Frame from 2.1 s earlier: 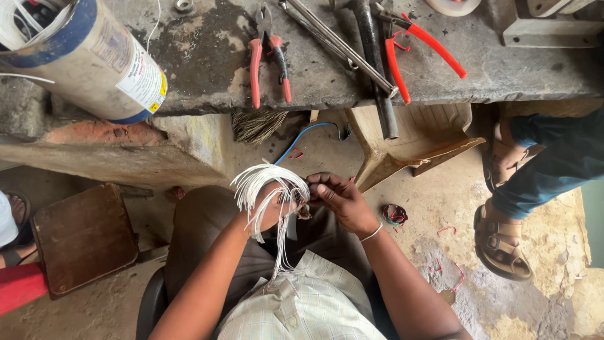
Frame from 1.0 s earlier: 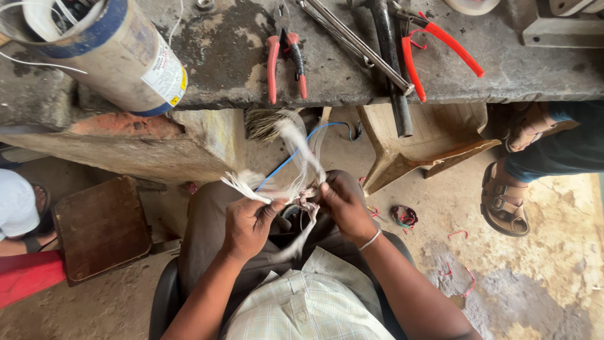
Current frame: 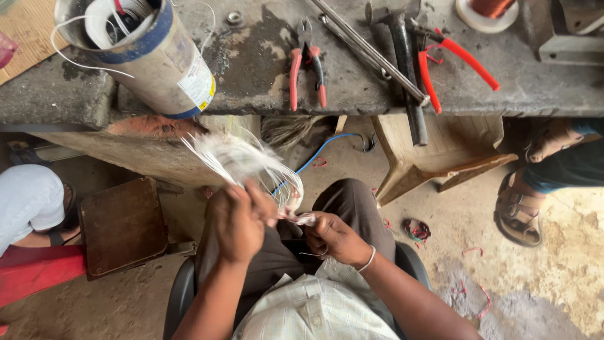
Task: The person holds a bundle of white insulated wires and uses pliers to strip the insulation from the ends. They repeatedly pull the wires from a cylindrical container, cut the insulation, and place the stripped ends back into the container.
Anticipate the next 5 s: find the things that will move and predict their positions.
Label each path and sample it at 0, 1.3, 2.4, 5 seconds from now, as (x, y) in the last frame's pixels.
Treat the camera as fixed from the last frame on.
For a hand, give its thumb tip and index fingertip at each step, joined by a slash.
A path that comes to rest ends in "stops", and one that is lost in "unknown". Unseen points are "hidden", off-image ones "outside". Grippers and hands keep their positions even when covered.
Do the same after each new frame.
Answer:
bundle of white insulated wires: (269, 187) (299, 189) (302, 188) hidden
left hand: (231, 188)/(255, 205) (268, 204)/(285, 214) (261, 231)/(282, 235) (278, 161)/(281, 157)
right hand: (326, 221)/(304, 230) (334, 204)/(327, 209) (347, 210)/(313, 220) (341, 23)/(330, 19)

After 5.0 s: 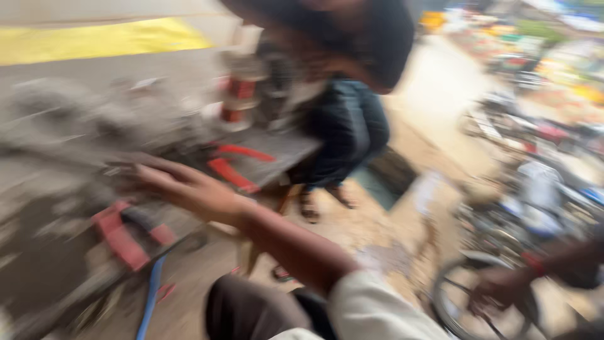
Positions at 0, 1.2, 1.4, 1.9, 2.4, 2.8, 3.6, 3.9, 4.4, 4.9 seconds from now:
left hand: (120, 336)/(120, 328) outside outside outside outside outside outside outside outside outside
right hand: (148, 176)/(125, 174) (227, 267)/(213, 271) (226, 270)/(211, 272) (221, 289)/(213, 289) (217, 302)/(211, 303) (215, 310)/(210, 310) (221, 315)/(214, 318) (225, 315)/(220, 315) (214, 319)/(213, 316) (216, 322)/(216, 318)

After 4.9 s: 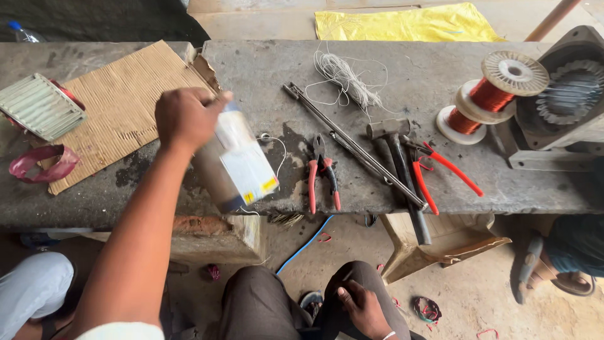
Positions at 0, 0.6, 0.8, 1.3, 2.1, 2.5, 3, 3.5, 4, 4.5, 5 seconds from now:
metal cylinder with blue bands and label: (231, 156) (224, 142) (230, 139) (228, 143) (233, 139) (229, 144) (231, 149) (213, 166) (222, 173) (223, 173) (228, 166)
left hand: (229, 98)/(209, 121) (246, 183)/(243, 148) (244, 176)/(257, 146) (237, 179)/(231, 156) (247, 158)/(255, 150) (224, 143)/(212, 133) (206, 109)/(197, 118) (187, 162)/(149, 146) (271, 204)/(238, 169) (243, 214)/(219, 212) (242, 211)/(237, 206)
right hand: (340, 290)/(342, 288) (344, 285)/(343, 285) (341, 284)/(340, 284) (329, 287)/(328, 282) (326, 284)/(327, 281) (326, 282)/(328, 281) (330, 275)/(329, 274) (317, 272)/(319, 257) (247, 163)/(245, 138) (265, 219)/(270, 194) (255, 208)/(258, 174)

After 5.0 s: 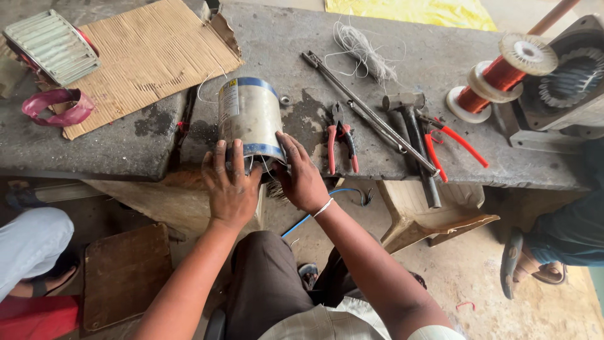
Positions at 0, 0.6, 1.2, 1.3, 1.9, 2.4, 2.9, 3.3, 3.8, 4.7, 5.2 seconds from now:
left hand: (259, 171)/(253, 166) (257, 167)/(247, 158) (253, 176)/(246, 166) (241, 172)/(221, 153) (238, 158)/(220, 138) (241, 156)/(241, 155) (247, 156)/(239, 155) (251, 160)/(242, 155) (238, 155)/(239, 151) (248, 175)/(247, 128) (252, 171)/(237, 141)
right hand: (275, 167)/(281, 133) (273, 172)/(280, 128) (316, 255)/(321, 229) (317, 254)/(321, 231) (307, 258)/(305, 244) (315, 207)/(319, 190) (258, 149)/(281, 111) (259, 160)/(284, 116) (258, 149)/(283, 113) (304, 190)/(305, 177) (305, 252)/(308, 235)

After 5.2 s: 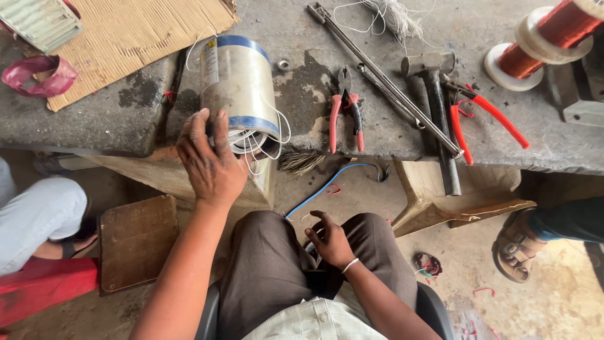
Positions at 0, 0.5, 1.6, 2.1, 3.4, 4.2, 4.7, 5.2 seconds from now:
metal cylinder with blue bands and label: (240, 92) (236, 92) (241, 88) (236, 94) (256, 101) (275, 89) (278, 88) (274, 84)
left hand: (247, 147)/(220, 114) (231, 155)/(213, 110) (258, 128)/(253, 98) (279, 172)/(276, 170) (291, 138)/(309, 112) (263, 136)/(259, 92) (258, 130)/(273, 87) (268, 132)/(272, 92)
right hand: (308, 232)/(314, 214) (300, 237)/(303, 224) (304, 235)/(305, 227) (303, 237)/(304, 231) (297, 240)/(298, 232) (310, 230)/(312, 216) (317, 146)/(330, 110) (302, 126)/(314, 88)

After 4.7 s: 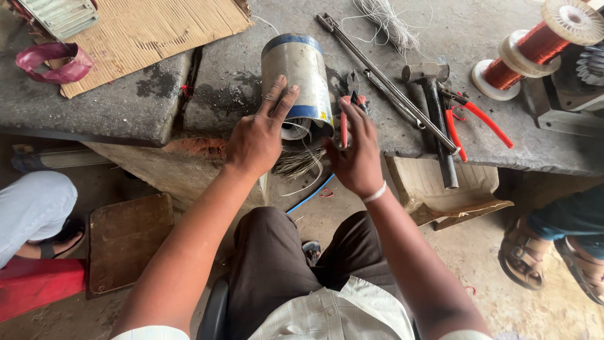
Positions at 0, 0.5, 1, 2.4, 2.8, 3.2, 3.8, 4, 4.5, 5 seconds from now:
left hand: (273, 125)/(294, 84) (281, 128)/(292, 88) (293, 140)/(293, 122) (302, 120)/(289, 85) (298, 122)/(289, 82) (295, 119)/(283, 73) (281, 130)/(290, 83) (282, 128)/(275, 79) (282, 125)/(260, 84) (306, 132)/(300, 85)
right hand: (330, 141)/(345, 107) (315, 122)/(329, 87) (321, 133)/(338, 101) (313, 126)/(325, 93) (310, 125)/(325, 93) (309, 122)/(319, 94) (311, 119)/(322, 90) (317, 129)/(332, 94) (331, 167)/(336, 151) (302, 154)/(328, 117)

